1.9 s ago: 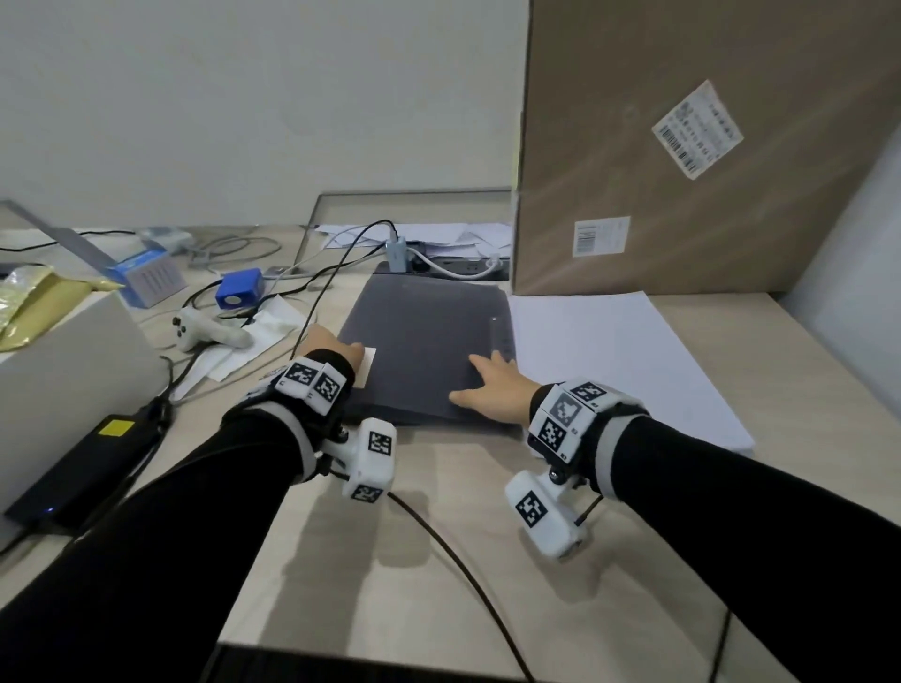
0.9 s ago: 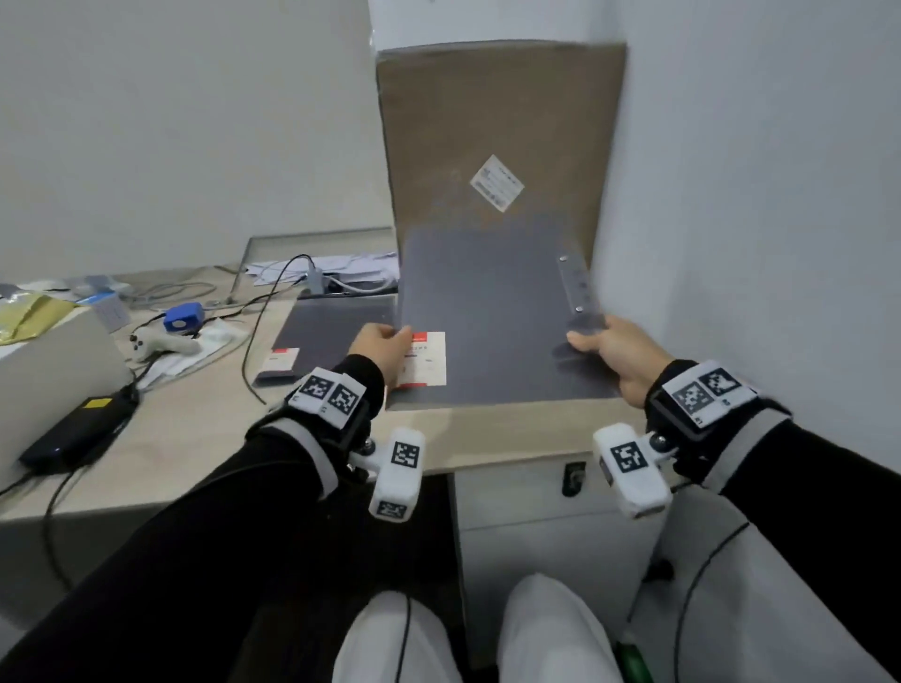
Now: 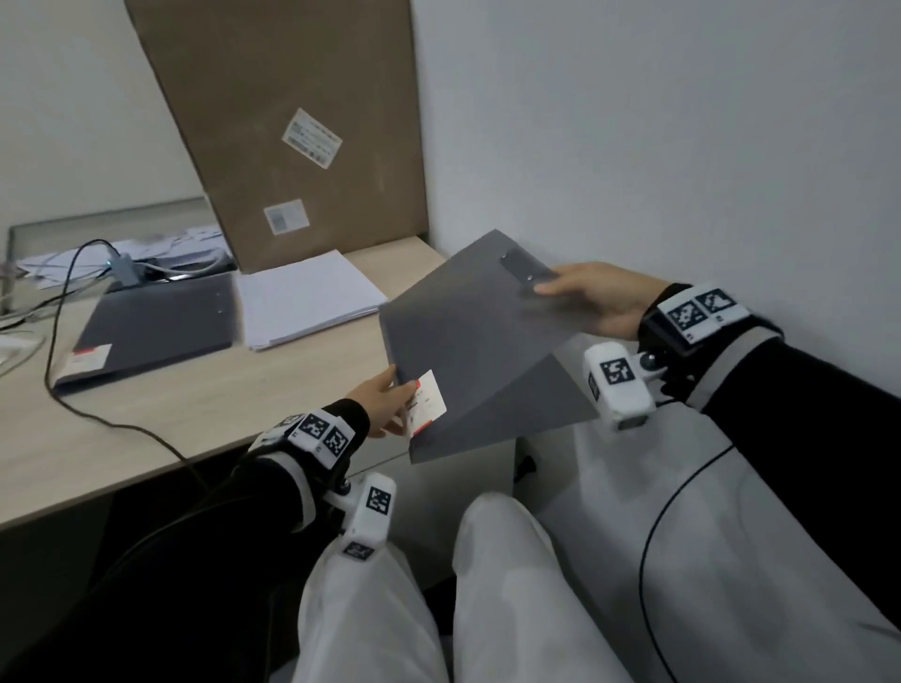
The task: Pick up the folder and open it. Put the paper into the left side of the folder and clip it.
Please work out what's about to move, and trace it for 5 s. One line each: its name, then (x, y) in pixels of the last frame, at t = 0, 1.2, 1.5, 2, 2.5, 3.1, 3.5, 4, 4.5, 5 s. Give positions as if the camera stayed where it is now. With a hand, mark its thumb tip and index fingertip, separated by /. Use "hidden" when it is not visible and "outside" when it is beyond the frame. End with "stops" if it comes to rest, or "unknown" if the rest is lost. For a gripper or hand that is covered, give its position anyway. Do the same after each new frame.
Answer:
gray plastic folder: (476, 338) (398, 396) (402, 393) (398, 399) (402, 400) (402, 406) (415, 414) (414, 421) (407, 412) (409, 413)
left hand: (418, 377)/(399, 359) (181, 434)/(180, 421) (131, 458)/(125, 445) (200, 470)/(188, 403) (174, 374)/(190, 410) (269, 352)/(264, 346) (385, 369)/(369, 340) stops
right hand: (537, 296)/(515, 289) (313, 390)/(331, 339) (320, 405)/(327, 352) (321, 412)/(322, 358) (321, 414)/(320, 359) (354, 340)/(360, 315) (401, 343)/(406, 304) (395, 343)/(396, 310) (407, 309)/(409, 299) (478, 303)/(475, 293)

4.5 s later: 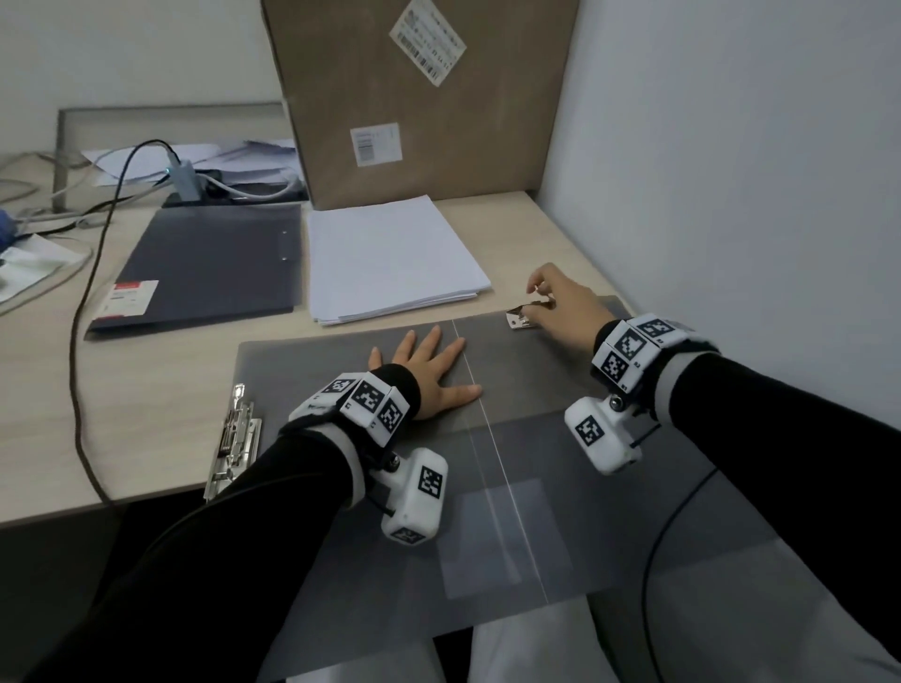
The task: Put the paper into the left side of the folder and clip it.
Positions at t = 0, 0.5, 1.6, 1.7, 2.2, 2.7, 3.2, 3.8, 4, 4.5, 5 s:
gray plastic folder: (493, 437) (493, 436) (487, 423) (487, 423) (487, 423) (487, 423) (487, 423) (487, 423) (487, 423) (490, 376) (486, 386)
sheaf of white paper: (390, 258) (390, 258) (390, 258) (390, 258) (386, 249) (385, 221) (383, 181) (376, 220) (393, 218) (360, 407) (353, 430)
left hand: (481, 390)/(464, 339) (481, 389)/(463, 338) (357, 287)/(332, 278) (359, 284)/(332, 274) (358, 262)/(332, 254) (322, 250)/(325, 246) (324, 269)/(316, 252) (335, 308)/(328, 298) (333, 316)/(304, 300) (237, 407)/(242, 393) (229, 429)/(240, 395)
right hand: (523, 309)/(525, 294) (618, 316)/(610, 297) (458, 271)/(468, 263) (453, 273)/(469, 257) (437, 278)/(458, 271) (446, 251)/(476, 244) (434, 237)/(427, 222) (425, 280)/(430, 278) (457, 272)/(456, 267) (429, 427)/(443, 418) (427, 458)/(440, 444)

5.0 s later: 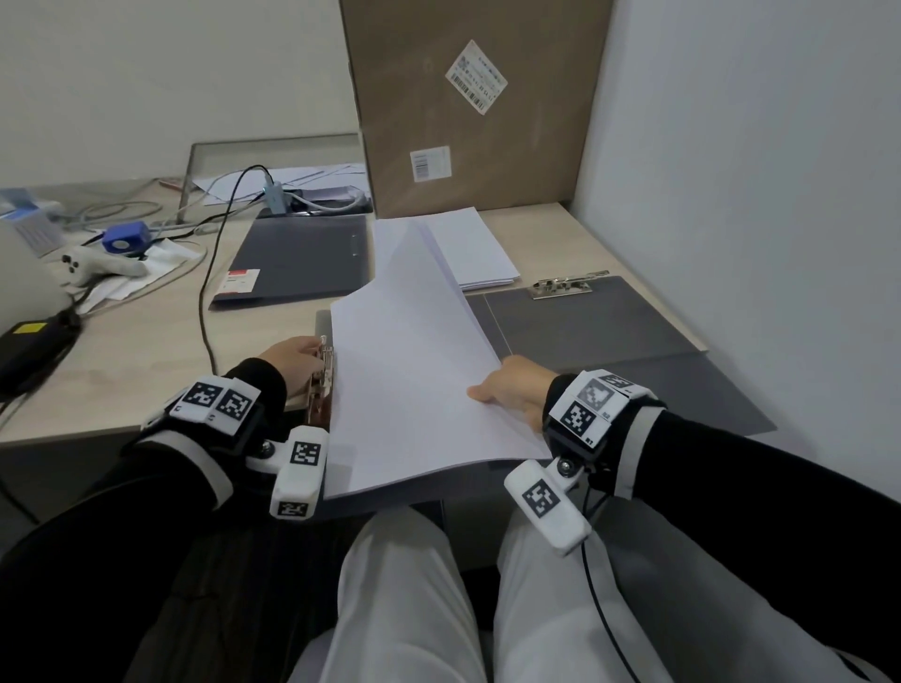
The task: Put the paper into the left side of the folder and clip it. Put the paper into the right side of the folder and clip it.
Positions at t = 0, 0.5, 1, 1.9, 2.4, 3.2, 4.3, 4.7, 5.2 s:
gray plastic folder: (521, 359) (522, 361) (519, 361) (522, 386) (521, 393) (514, 389) (520, 378) stops
sheaf of white paper: (412, 375) (404, 384) (404, 384) (424, 403) (412, 408) (416, 404) (423, 432) stops
sheaf of white paper: (462, 246) (462, 246) (462, 246) (462, 246) (462, 246) (462, 246) (434, 219) stops
left hand: (319, 370)/(325, 350) (332, 375)/(333, 345) (335, 378)/(332, 341) (364, 389)/(355, 358) (327, 325)/(322, 332) (321, 429)/(320, 348) (400, 276)/(380, 265) (407, 272)/(388, 263) (403, 238)/(396, 246)
right hand: (471, 393)/(481, 390) (463, 395)/(483, 388) (467, 395)/(487, 392) (417, 397)/(430, 323) (411, 420)/(424, 337) (412, 418)/(424, 337) (484, 263)/(499, 261) (469, 257)/(496, 255) (470, 249)/(494, 256)

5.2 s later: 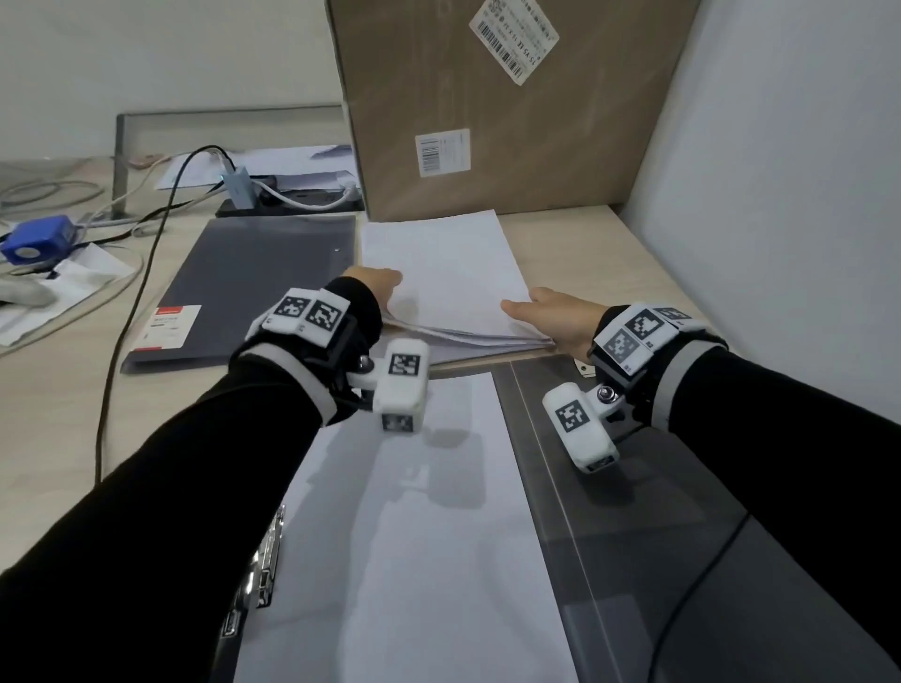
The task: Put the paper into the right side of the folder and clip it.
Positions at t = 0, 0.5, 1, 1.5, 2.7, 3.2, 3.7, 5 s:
gray plastic folder: (556, 514) (556, 514) (556, 514) (556, 514) (556, 514) (556, 514) (556, 514) (508, 553)
sheaf of white paper: (448, 277) (465, 216) (407, 281) (549, 322) (702, 614) (685, 656) (689, 620) outside
left hand: (397, 276)/(388, 282) (364, 300)/(371, 270) (370, 380)/(366, 357) (444, 388)/(444, 392) unknown
right hand: (495, 296)/(525, 293) (523, 253)/(514, 254) (465, 386)/(460, 363) (617, 393)/(613, 375) (783, 646)/(747, 622) (804, 638)/(814, 651) (810, 596)/(814, 593) (869, 660)/(853, 570)

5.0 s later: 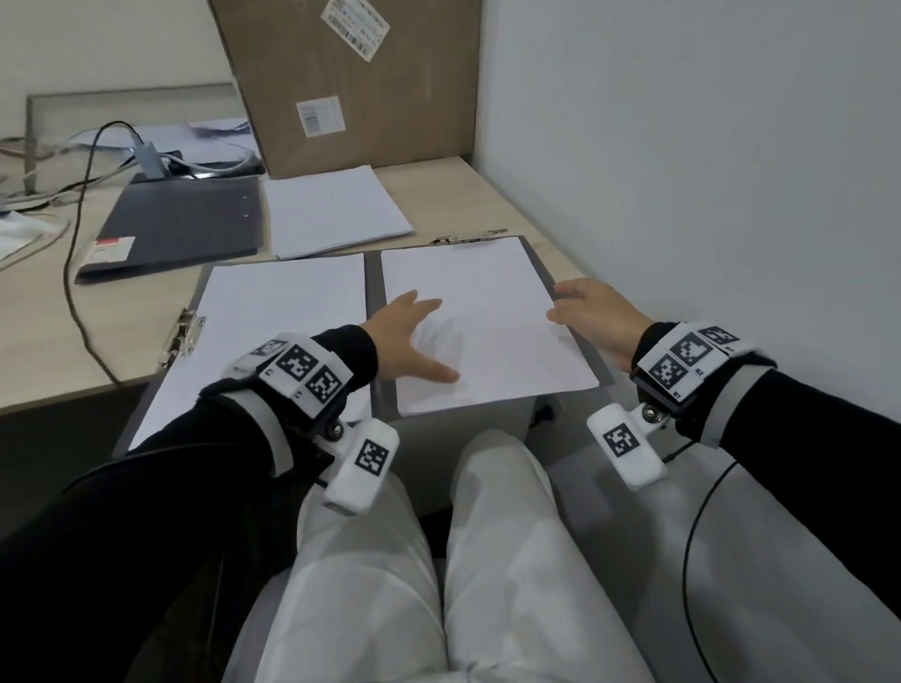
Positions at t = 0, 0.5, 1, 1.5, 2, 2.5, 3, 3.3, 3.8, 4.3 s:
gray plastic folder: (377, 317) (379, 327) (384, 335) (377, 332) stops
sheaf of white paper: (479, 321) (479, 318) (479, 322) (476, 342) (473, 355) (478, 343) stops
left hand: (456, 375)/(437, 296) (460, 415)/(457, 335) (467, 308)/(451, 284) (480, 228)/(482, 216) (498, 222)/(498, 210) (422, 219)/(432, 224) (412, 250)/(415, 236) (416, 244)/(420, 239) (409, 243)/(411, 234) (415, 245)/(416, 241)
right hand: (552, 313)/(557, 289) (537, 318)/(544, 297) (518, 279)/(531, 251) (485, 269)/(516, 243) (481, 281)/(513, 245) stops

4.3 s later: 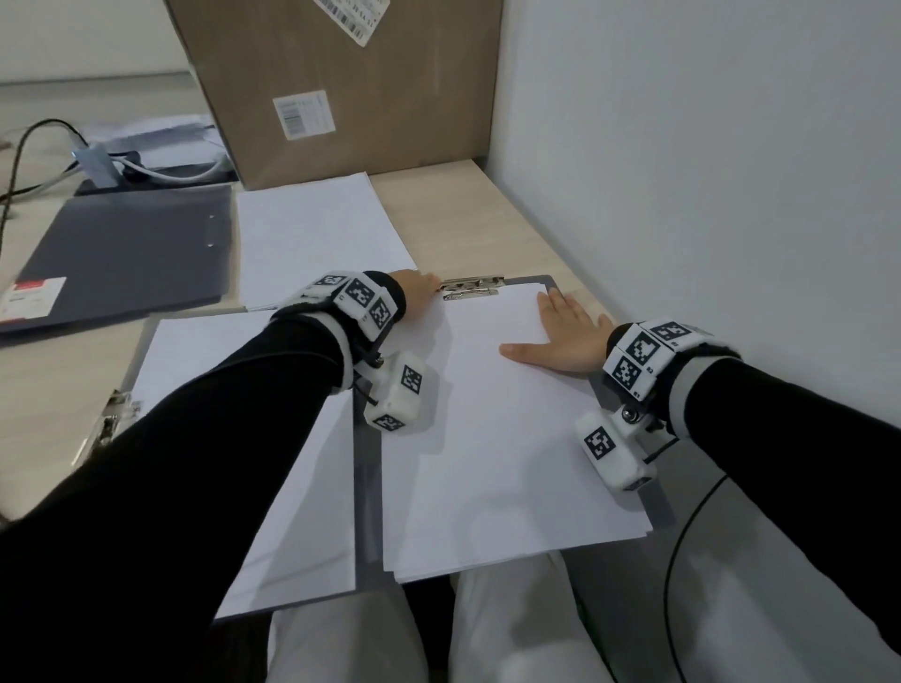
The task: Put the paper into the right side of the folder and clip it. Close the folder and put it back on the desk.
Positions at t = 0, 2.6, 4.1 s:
gray plastic folder: (366, 430) (430, 364) (558, 260)
sheaf of white paper: (296, 472) (297, 378) hidden
sheaf of white paper: (500, 415) (569, 343) hidden
left hand: (419, 297)/(420, 285) (167, 332)/(147, 330) (439, 331)/(408, 334)
right hand: (502, 350)/(543, 295) (661, 364)/(669, 288) (658, 275)/(645, 185)

